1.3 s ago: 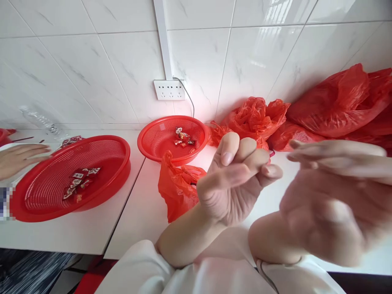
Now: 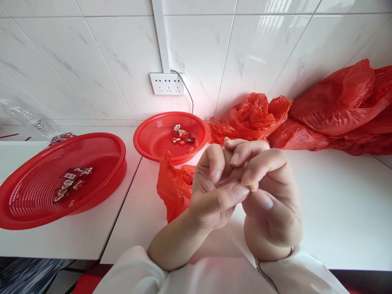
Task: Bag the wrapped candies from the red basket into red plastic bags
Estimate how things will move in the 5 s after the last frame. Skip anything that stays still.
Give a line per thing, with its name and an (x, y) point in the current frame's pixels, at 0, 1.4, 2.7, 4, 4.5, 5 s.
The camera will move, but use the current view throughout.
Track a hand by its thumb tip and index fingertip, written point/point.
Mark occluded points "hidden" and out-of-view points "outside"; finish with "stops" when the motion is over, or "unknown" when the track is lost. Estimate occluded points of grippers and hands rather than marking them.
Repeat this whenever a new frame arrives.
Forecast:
left hand: (253, 191)/(214, 179) (228, 165)/(245, 153) (199, 175)/(175, 169) (209, 183)/(181, 182) (210, 181)/(180, 187) (210, 178)/(182, 183)
right hand: (250, 196)/(249, 190) (261, 154)/(281, 142) (224, 146)/(215, 157) (210, 187)/(207, 181) (213, 186)/(208, 183) (211, 185)/(206, 180)

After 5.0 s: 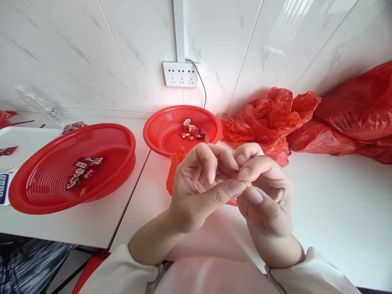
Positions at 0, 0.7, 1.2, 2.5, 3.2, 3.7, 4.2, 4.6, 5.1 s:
filled small red plastic bag: (174, 170) (174, 170) (206, 182) (254, 161) (240, 182) (218, 180) (224, 169) (224, 188) (250, 172)
left hand: (247, 184)/(207, 185) (186, 152)/(175, 141) (193, 149)/(193, 155) (249, 178)/(235, 134) (236, 194)/(242, 177) (212, 143)/(219, 150) (206, 161)/(219, 137) (213, 150)/(213, 138) (210, 159)/(223, 158)
right hand: (246, 191)/(237, 184) (214, 168)/(209, 144) (217, 183)/(210, 167) (240, 146)/(234, 140) (239, 168)/(224, 167) (237, 167)/(234, 167) (224, 150)/(215, 140) (206, 179)/(203, 173) (238, 147)/(237, 164)

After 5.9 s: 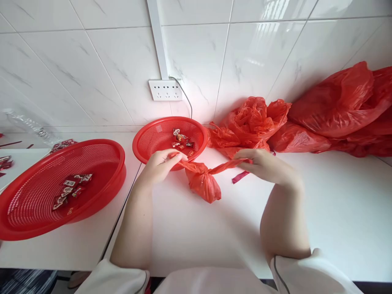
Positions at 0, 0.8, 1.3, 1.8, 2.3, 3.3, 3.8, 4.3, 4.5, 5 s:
filled small red plastic bag: (203, 181) (313, 178) (369, 176) stops
red plastic bag with loose handles: (219, 136) (219, 136) (219, 136) (216, 134) (214, 163) (216, 156) (210, 160) (208, 166) (202, 165) (207, 185)
left hand: (182, 155)/(186, 157) (174, 155)/(177, 155) (182, 164)/(185, 168) (185, 168)/(189, 172) (206, 165)/(197, 144) (211, 171)/(212, 167) (212, 170)/(210, 172) (182, 146)/(182, 150) (188, 149)/(176, 165) (211, 163)/(206, 171)

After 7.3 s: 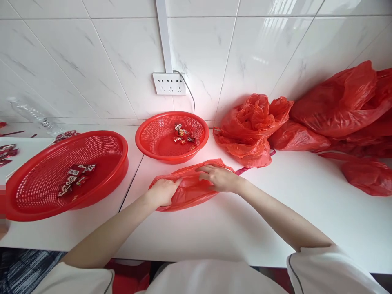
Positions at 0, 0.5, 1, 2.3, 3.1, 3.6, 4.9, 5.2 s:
red plastic bag with loose handles: (191, 186) (188, 183) (182, 177) stops
small round red basket: (172, 137) (172, 137) (171, 131) (168, 123) (197, 123) (180, 121) (167, 119) (194, 118)
dark brown wrapped candy: (190, 139) (190, 139) (190, 139) (196, 170) (195, 172) stops
gold and red wrapped candy: (183, 132) (183, 132) (183, 132) (183, 132) (197, 149) (202, 140) hidden hidden
left hand: (168, 199)/(182, 178) (167, 157)/(172, 166) (171, 164)/(170, 164) (167, 163)/(168, 162) (179, 170)/(179, 169) (172, 166)/(177, 162) (165, 162)/(170, 158) (179, 169)/(182, 161)
right hand: (210, 187)/(196, 172) (207, 180)/(201, 169) (204, 162)/(196, 157) (198, 169)/(201, 172) (201, 153)/(197, 146) (207, 146)/(202, 142) (197, 177)/(187, 173) (191, 163)/(188, 150)

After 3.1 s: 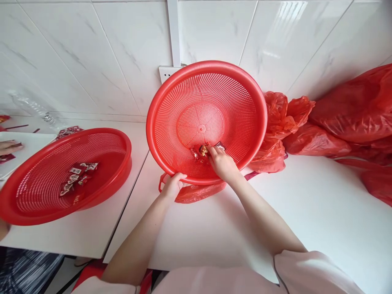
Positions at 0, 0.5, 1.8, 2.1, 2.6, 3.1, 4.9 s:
small round red basket: (206, 123) (187, 119) (173, 117) (203, 117) (195, 116) (213, 121) hidden
gold and red wrapped candy: (205, 150) (211, 142) hidden hidden hidden hidden hidden
red and white wrapped candy: (195, 154) (195, 154) (195, 154) (195, 154) (195, 154) (187, 168) hidden
small red and gold candy: (190, 143) (190, 143) (190, 143) (190, 143) (190, 143) hidden (194, 169)
left hand: (186, 175)/(186, 173) (179, 169)/(183, 165) (171, 165)/(176, 161) (186, 173)/(189, 164) (183, 171)/(186, 163) (189, 176)/(191, 166) unknown
right hand: (210, 156)/(205, 148) (219, 150)/(213, 146) (206, 183)/(195, 178) (200, 168)/(197, 153) (194, 173)/(189, 169) (193, 172)/(192, 165) (200, 170)/(190, 168)

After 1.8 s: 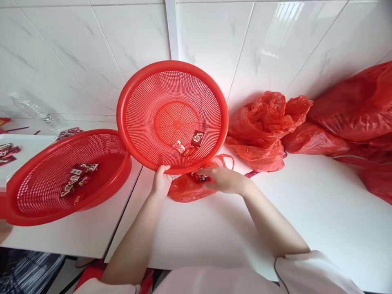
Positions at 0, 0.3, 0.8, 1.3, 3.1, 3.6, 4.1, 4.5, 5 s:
small round red basket: (173, 118) (202, 117) (194, 116) (211, 120) hidden (169, 114) (195, 119) (180, 115) (184, 116)
red and white wrapped candy: (179, 147) (179, 147) (179, 147) (185, 167) hidden hidden hidden hidden hidden
small red and gold candy: (189, 152) (189, 152) (189, 152) hidden (193, 168) (179, 179) stops
small red wrapped candy: (200, 143) (200, 143) (200, 143) (200, 143) (200, 143) (200, 143) (199, 156) (198, 168) (189, 189)
left hand: (171, 165)/(175, 160) (186, 173)/(189, 164) (183, 171)/(186, 163) (188, 175)/(190, 166) unknown
right hand: (205, 182)/(195, 178) (199, 167)/(196, 153) (193, 172)/(189, 169) (193, 171)/(191, 164) (199, 170)/(190, 168) (203, 166)/(194, 162) (197, 178)/(189, 166) (200, 166)/(193, 160) (202, 160)/(197, 157)

